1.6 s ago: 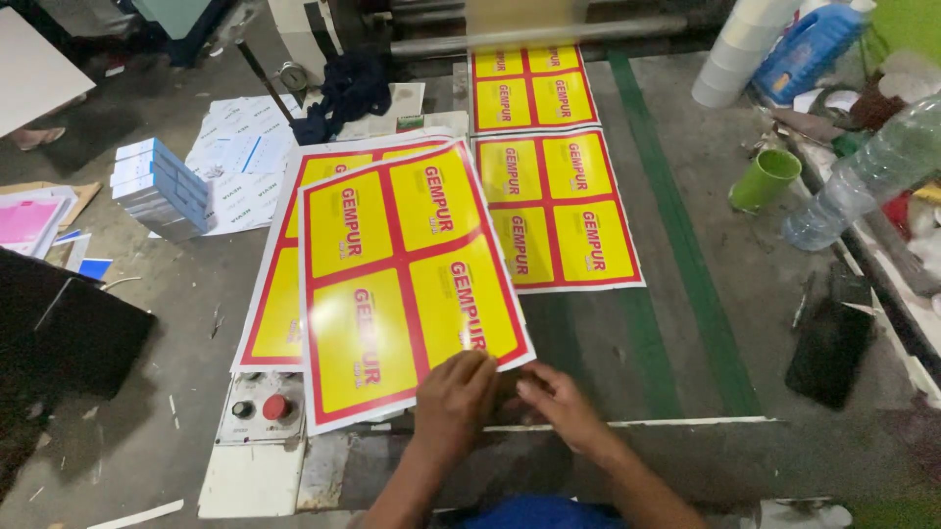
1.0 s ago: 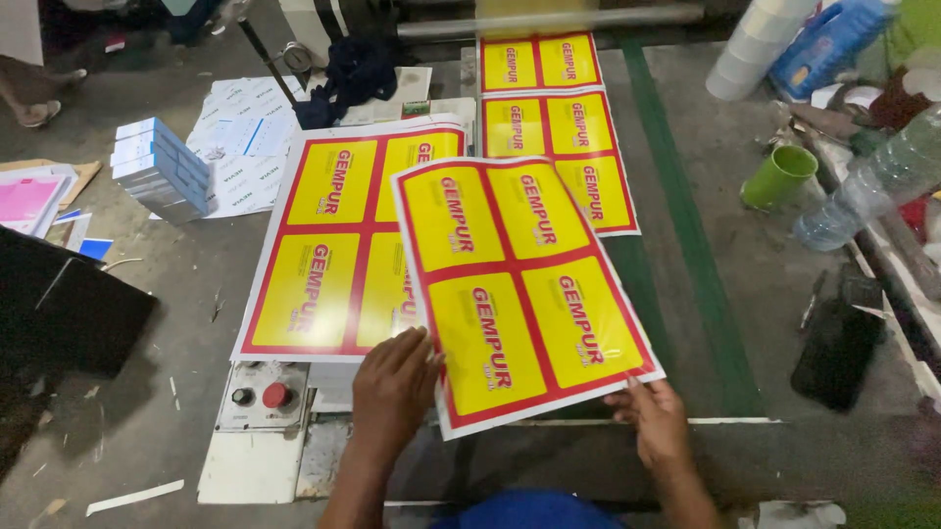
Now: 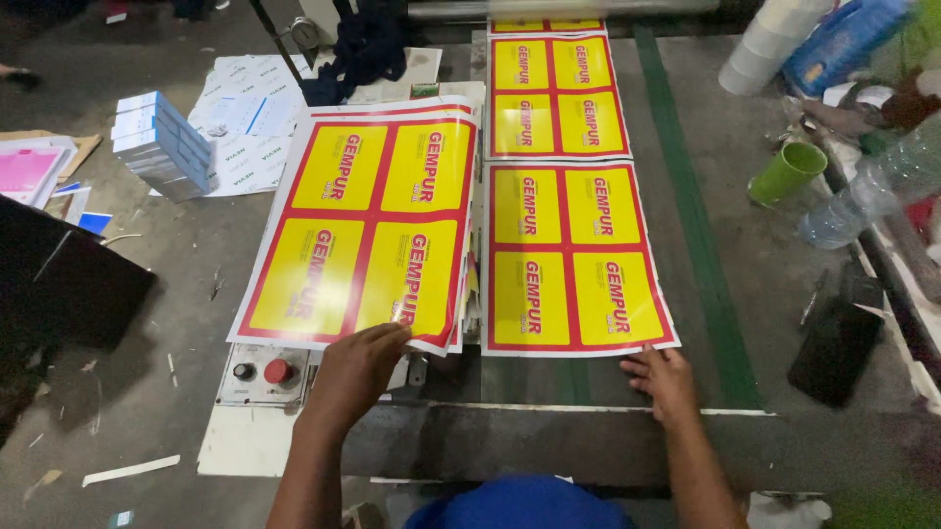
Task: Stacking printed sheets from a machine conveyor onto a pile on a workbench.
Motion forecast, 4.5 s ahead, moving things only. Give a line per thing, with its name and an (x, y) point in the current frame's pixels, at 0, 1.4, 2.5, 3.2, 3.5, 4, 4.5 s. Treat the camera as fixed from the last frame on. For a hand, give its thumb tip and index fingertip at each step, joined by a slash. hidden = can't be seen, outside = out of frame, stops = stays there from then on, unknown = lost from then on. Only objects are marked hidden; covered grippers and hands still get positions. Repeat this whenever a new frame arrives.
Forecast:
yellow and red printed sheet: (570, 256) (533, 36) stops
yellow and red printed sheet: (368, 220) (448, 211) (559, 260) (522, 54) stops
yellow and red printed sheet: hidden (358, 380) (350, 230) (359, 255) (393, 269) (476, 285) (563, 290)
yellow and red printed sheet: hidden hidden hidden (352, 124) (352, 124) (352, 124) (359, 213)
left hand: (402, 352)/(405, 334) (507, 384)/(506, 340) (394, 350)/(395, 331) (433, 348)/(428, 333) (511, 370)/(504, 346) (459, 343)/(443, 313) (416, 346)/(413, 326)
right hand: (649, 345)/(643, 345) (558, 293)/(548, 286) (648, 356)/(643, 358) (594, 345)/(589, 334) (548, 348)/(531, 341) (634, 361)/(630, 359) (684, 394)/(683, 389)

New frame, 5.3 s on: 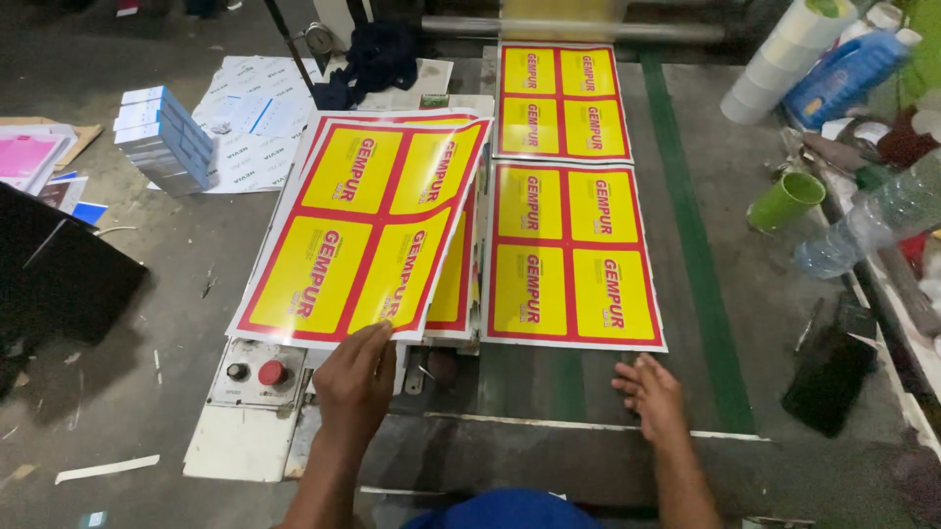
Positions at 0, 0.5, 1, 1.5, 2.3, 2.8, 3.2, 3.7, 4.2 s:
yellow and red printed sheet: (370, 223) (442, 274) (539, 287) (595, 316) (589, 133) stops
yellow and red printed sheet: (453, 279) (453, 279) (453, 279) (381, 221) (373, 225) (406, 239) (441, 298) (587, 315) (576, 312)
yellow and red printed sheet: hidden hidden hidden hidden hidden hidden (304, 276) (380, 224) (380, 234)
left hand: (392, 342)/(388, 328) (535, 393)/(530, 368) (442, 351)/(431, 329) (411, 354)/(411, 333) (399, 350)/(401, 337) (470, 368)/(474, 341) (537, 421)/(535, 388) (441, 365)/(419, 318) (417, 355)/(419, 335)
right hand: (641, 360)/(637, 354) (551, 385)/(539, 372) (637, 386)/(630, 383) (687, 431)/(682, 426) (647, 373)/(638, 372) (578, 382)/(570, 366) (561, 375)/(553, 365) (662, 408)/(662, 403) (651, 412)/(650, 407)

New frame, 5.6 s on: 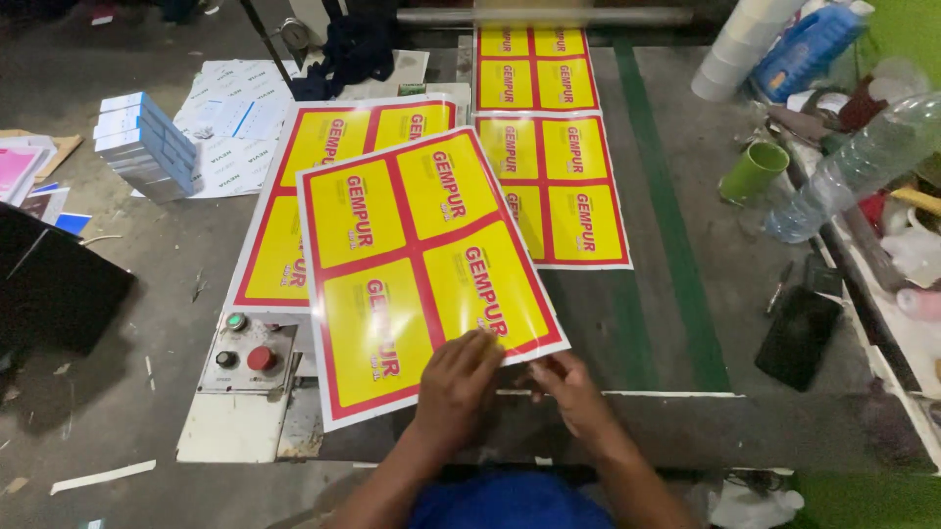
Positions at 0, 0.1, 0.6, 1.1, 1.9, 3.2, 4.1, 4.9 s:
yellow and red printed sheet: (422, 264) (436, 274) (527, 281) (561, 294) (550, 221) (534, 46) stops
yellow and red printed sheet: (301, 176) (301, 176) (301, 176) (364, 199) (353, 201) (438, 267) (575, 287) (576, 285)
left hand: (493, 371)/(496, 346) (509, 384)/(512, 358) (458, 338)/(450, 315) (407, 329)/(404, 307) (403, 330)/(404, 315) (472, 371)/(467, 349) (425, 341)/(404, 303) (225, 372)/(199, 367)
right hand: (536, 363)/(526, 350) (537, 365)/(526, 350) (617, 378)/(611, 370) (639, 391)/(633, 387) (605, 299)/(600, 297) (572, 353)/(562, 344) (664, 382)/(659, 375) (664, 384)/(659, 378)

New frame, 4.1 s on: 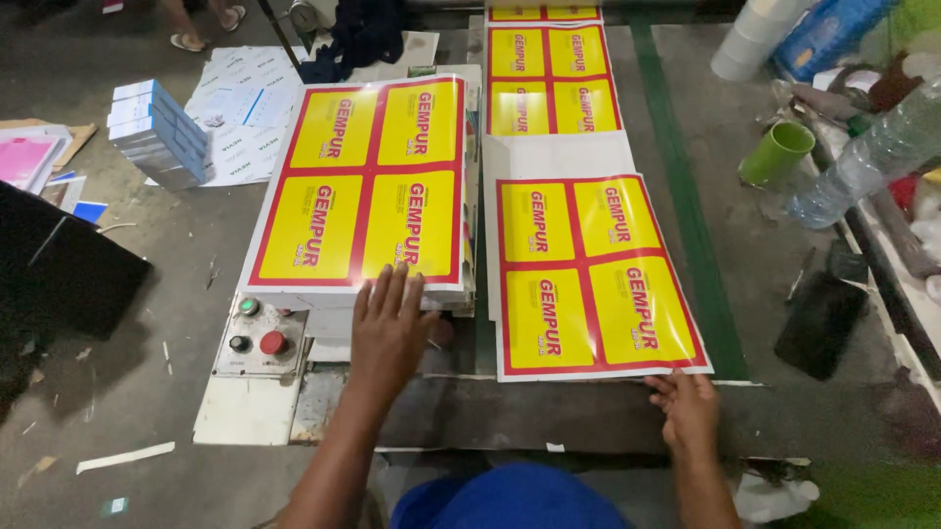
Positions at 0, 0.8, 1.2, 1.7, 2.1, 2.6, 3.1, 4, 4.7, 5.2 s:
yellow and red printed sheet: (588, 270) (589, 266) (583, 235) (606, 209) (664, 212) (738, 165) (754, 145) (702, 180) (636, 143) (585, 162)
printed sheet with white back: (559, 156) (559, 156) (559, 156) (559, 156) (559, 156) (592, 70) (591, 64) outside (366, 179) (369, 149)
left hand: (436, 318)/(417, 280) (240, 346)/(215, 341) (240, 343)/(208, 341) (246, 346)/(205, 342) (544, 252)/(550, 234) (561, 184)/(550, 160) (559, 161)/(554, 155) (272, 66)/(265, 54) (305, 269)/(242, 278) (427, 302)/(398, 262)
right hand: (675, 370)/(671, 363) (675, 372)/(670, 366) (663, 333)/(660, 330) (673, 306)/(669, 302) (724, 321)/(720, 315) (729, 316)/(723, 310) (725, 310)/(713, 309) (715, 304)/(706, 300) (711, 263)/(709, 255) (652, 247)/(647, 241)

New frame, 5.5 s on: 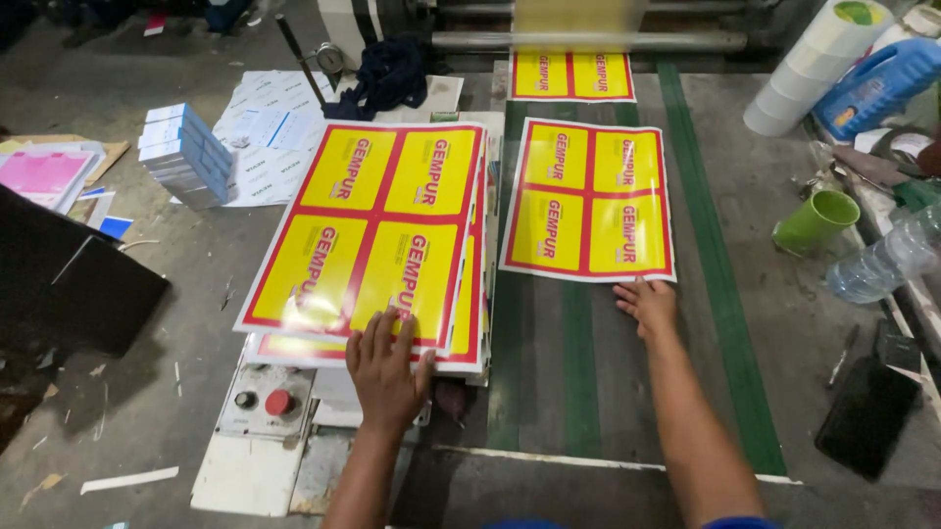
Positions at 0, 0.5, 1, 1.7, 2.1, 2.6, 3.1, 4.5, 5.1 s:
yellow and red printed sheet: (590, 197) (575, 171) (577, 202) stops
bundle of yellow printed sheets: hidden hidden hidden (388, 220) (390, 222) (395, 230) (398, 232) (627, 445) (604, 436)
left hand: (433, 352)/(410, 319) (426, 353)/(402, 323) (425, 348)/(399, 320) (285, 289)/(257, 295) (298, 289)/(268, 303) (304, 293)/(273, 303) (308, 287)/(277, 300) (532, 471)/(526, 445) (526, 482)/(520, 464)
right hand: (638, 275)/(631, 273) (624, 252)/(617, 250) (619, 263)/(610, 270) (477, 302)/(476, 286) (467, 312)/(477, 294) (470, 311)/(481, 295) (458, 270)/(452, 261) outside (786, 526)/(756, 465)

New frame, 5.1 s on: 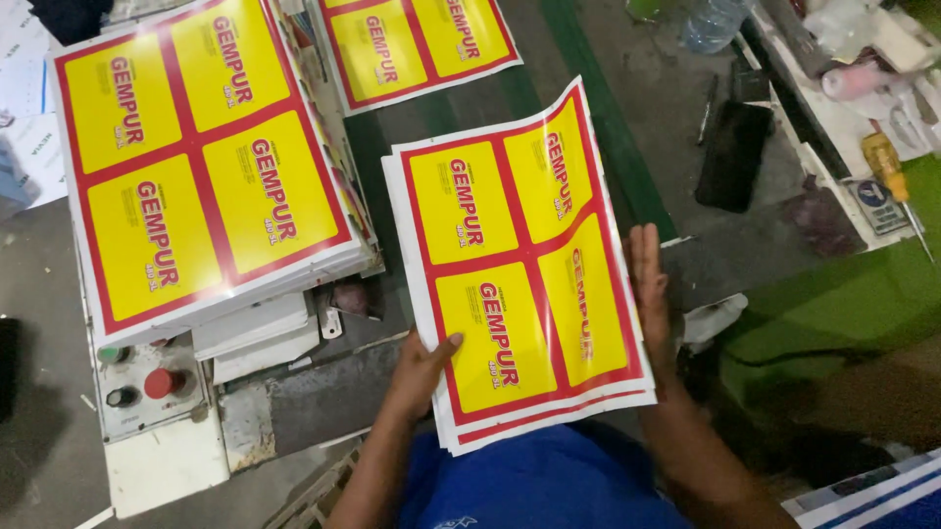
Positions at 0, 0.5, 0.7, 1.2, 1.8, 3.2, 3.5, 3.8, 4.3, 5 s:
bundle of yellow printed sheets: (515, 267) (489, 265) (487, 259) (522, 261) (527, 262) (502, 259) stops
left hand: (459, 338)/(452, 325) (463, 345)/(455, 333) (458, 349)/(450, 332) (457, 345)/(448, 330) (462, 344)/(455, 328) (462, 345)/(456, 329) (455, 348)/(447, 334) (451, 349)/(442, 335) (444, 348)/(431, 335) (438, 338)/(419, 317)
right hand: (669, 273)/(641, 233) (519, 314)/(534, 261) (543, 309)/(562, 257) (754, 286)/(676, 244) (670, 343)/(674, 345) (560, 305)/(575, 253) (546, 323)/(571, 273) (566, 333)/(588, 283) (588, 344)/(607, 297) (551, 115)/(555, 136)

